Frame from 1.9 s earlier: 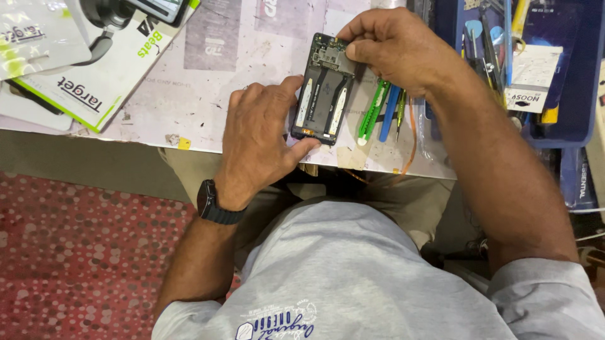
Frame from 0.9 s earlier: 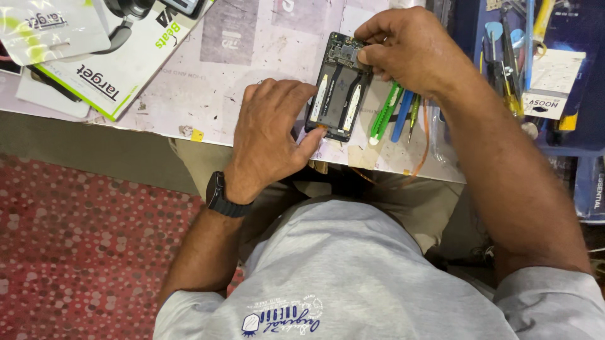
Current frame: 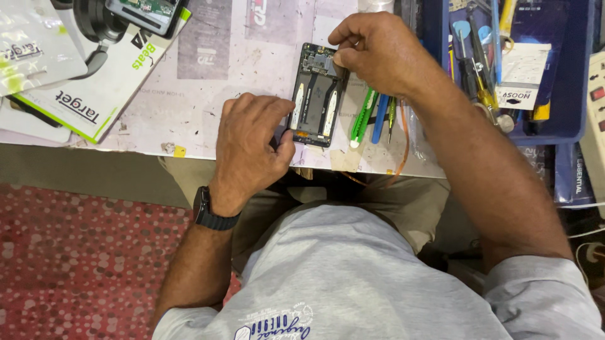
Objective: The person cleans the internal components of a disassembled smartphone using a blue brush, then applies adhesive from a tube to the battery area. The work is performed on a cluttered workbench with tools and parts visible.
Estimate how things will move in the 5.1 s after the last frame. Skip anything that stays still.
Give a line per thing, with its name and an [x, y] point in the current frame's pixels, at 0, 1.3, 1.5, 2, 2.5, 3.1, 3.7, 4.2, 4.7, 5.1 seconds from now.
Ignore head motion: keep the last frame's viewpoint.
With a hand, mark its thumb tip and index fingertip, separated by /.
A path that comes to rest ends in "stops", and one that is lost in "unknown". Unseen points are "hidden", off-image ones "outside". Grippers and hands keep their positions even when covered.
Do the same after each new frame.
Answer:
black phone battery: hidden hidden hidden hidden [257, 10] [271, 41] [280, 58] [278, 64] outside outside
blue toothbrush: [383, 107] [383, 107] [383, 107] [383, 107] [383, 107] [383, 107] [403, 78] [398, 48] [491, 4] outside
left hand: [287, 134]/[290, 105] outside outside outside outside [258, 6]/[305, 2] [275, 23]/[307, 16] [277, 40]/[307, 22] outside outside
right hand: [336, 59]/[333, 43] [324, 150]/[313, 121] [323, 204]/[309, 169] [333, 201]/[323, 168] [342, 185]/[335, 156] [353, 197]/[351, 173] [401, 107]/[399, 101] [398, 85]/[400, 74] [481, 45]/[467, 25] [531, 4]/outside

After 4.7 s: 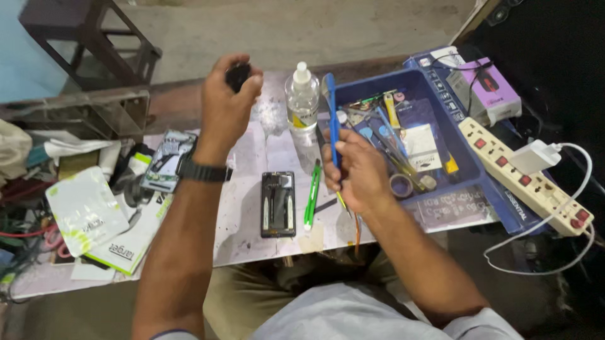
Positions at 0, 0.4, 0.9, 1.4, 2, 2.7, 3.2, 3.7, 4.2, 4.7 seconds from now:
black phone battery: [238, 76] [293, 61] [289, 50] [282, 63] [254, 75] [251, 175] [249, 182] [248, 184] [251, 191] [260, 204]
blue toothbrush: [333, 123] [346, 106] [327, 124] [318, 119] [320, 126] [295, 197] [311, 185] [306, 218] [298, 184] [296, 185]
left hand: [259, 80]/[249, 59] [311, 76]/[296, 27] [302, 62]/[298, 12] [306, 62]/[293, 49] [273, 65]/[269, 52] [255, 168]/[263, 153] [252, 174]/[259, 155] [252, 176]/[259, 159] [258, 185]/[263, 167] [262, 197]/[272, 184]
right hand: [339, 143]/[329, 135] [353, 116]/[338, 112] [333, 126]/[325, 108] [324, 123]/[319, 102] [334, 134]/[319, 117] [304, 211]/[291, 189] [316, 189]/[295, 178] [312, 217]/[294, 210] [304, 195]/[290, 177] [310, 185]/[289, 176]

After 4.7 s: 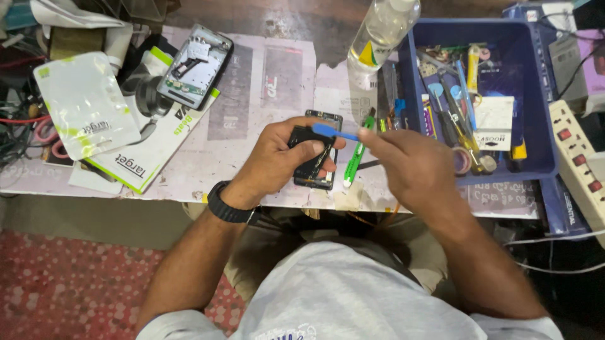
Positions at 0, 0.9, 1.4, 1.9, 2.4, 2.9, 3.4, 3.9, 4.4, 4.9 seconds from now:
black phone battery: [310, 151] [303, 145] [284, 151] [288, 164] [288, 159] [285, 163] [282, 164] stops
blue toothbrush: [356, 138] [329, 170] [376, 128] [358, 134] [352, 133] [348, 130] [363, 123] [347, 128] [338, 126] [334, 117]
opened black smartphone chassis: [319, 150] [319, 150] [319, 150] [318, 151] [317, 144] [314, 145] stops
left hand: [317, 143]/[329, 130] [309, 138]/[319, 122] [292, 145]/[302, 133] [292, 167]/[305, 164] [291, 163]/[304, 158] [289, 166]/[305, 155] [285, 167]/[299, 157] [286, 166]/[298, 161] stops
right hand: [380, 144]/[363, 127] [348, 175]/[332, 162] [401, 141]/[384, 122] [381, 143]/[360, 128] [367, 146]/[353, 129] [364, 140]/[346, 125] [378, 132]/[360, 124] [368, 137]/[351, 125] [357, 136]/[344, 123] [347, 131]/[332, 116]

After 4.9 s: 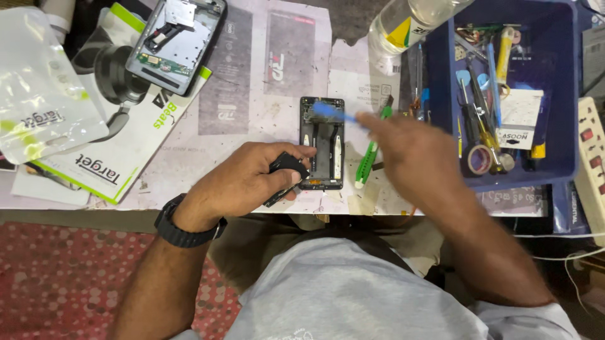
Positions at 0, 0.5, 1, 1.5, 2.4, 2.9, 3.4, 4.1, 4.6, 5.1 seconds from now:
black phone battery: [286, 176] [283, 174] [287, 172] [283, 175] [289, 175] [307, 181] [307, 183] [309, 184] [324, 185] [325, 184]
blue toothbrush: [356, 120] [343, 109] [379, 116] [376, 131] [362, 168] [365, 164] [368, 170] [388, 163] [386, 169] [372, 167]
left hand: [291, 177]/[305, 169] [291, 176]/[304, 170] [293, 175]/[307, 166] [292, 173]/[303, 168] [299, 173]/[309, 157] [319, 174]/[327, 154] [319, 176]/[326, 156] [320, 177]/[324, 154] [333, 177]/[336, 154] [338, 175]/[342, 151]
right hand: [371, 138]/[353, 119] [363, 123]/[350, 104] [392, 130]/[383, 111] [393, 145]/[377, 128] [383, 185]/[372, 162] [380, 181]/[370, 164] [388, 178]/[378, 161] [406, 174]/[399, 157] [408, 172]/[397, 159] [407, 170]/[392, 161]

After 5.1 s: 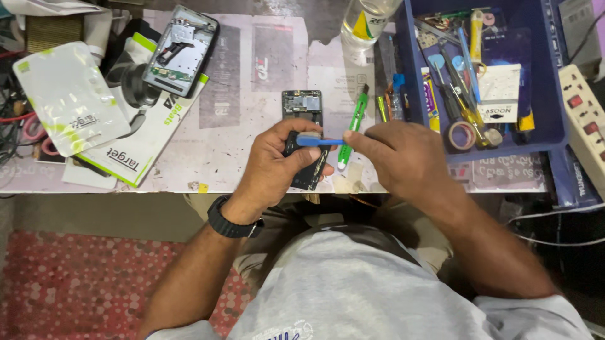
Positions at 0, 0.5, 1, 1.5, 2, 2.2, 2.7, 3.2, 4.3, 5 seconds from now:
black phone battery: [306, 161] [307, 164] [311, 163] [308, 161] [318, 169] [318, 169] [310, 164] [304, 159] [308, 165] [305, 168]
blue toothbrush: [342, 142] [352, 139] [356, 142] [374, 136] [347, 114] [347, 113] [343, 101] [340, 139] [347, 130] [358, 131]
left hand: [316, 152]/[319, 133] [319, 154]/[321, 134] [320, 153]/[321, 133] [318, 149]/[318, 131] [328, 162]/[320, 144] [327, 162]/[320, 145] [320, 155]/[316, 135] [314, 152]/[312, 132] [317, 156]/[318, 132] [314, 159]/[313, 140]
right hand: [374, 143]/[356, 134] [374, 142]/[357, 133] [377, 139]/[361, 130] [380, 146]/[378, 126] [336, 145]/[333, 141] [332, 144]/[330, 140] [344, 130]/[335, 117] [362, 144]/[349, 134] [363, 134]/[352, 126] [374, 133]/[362, 125]

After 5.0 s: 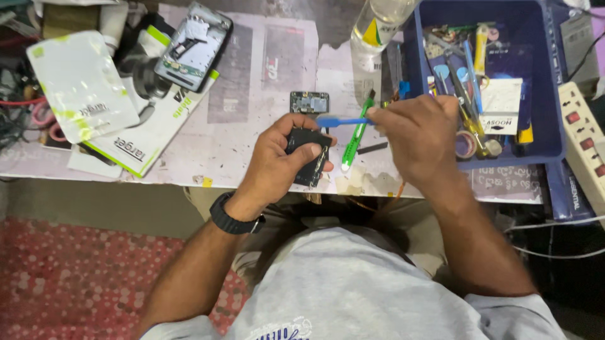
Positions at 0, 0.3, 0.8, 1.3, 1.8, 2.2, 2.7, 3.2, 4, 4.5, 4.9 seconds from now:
blue toothbrush: [363, 121] [349, 129] [354, 122] [370, 115] [356, 120] [363, 126] [365, 123] [356, 126] [357, 123] [347, 130] [358, 134]
right hand: [379, 124]/[368, 115] [370, 125]/[360, 120] [374, 124]/[362, 117] [388, 117]/[375, 108] [373, 128]/[361, 119] [383, 130]/[372, 122] [381, 128]/[370, 116] [374, 128]/[364, 118] [373, 126]/[363, 116] [367, 131]/[356, 125] [374, 139]/[368, 128]

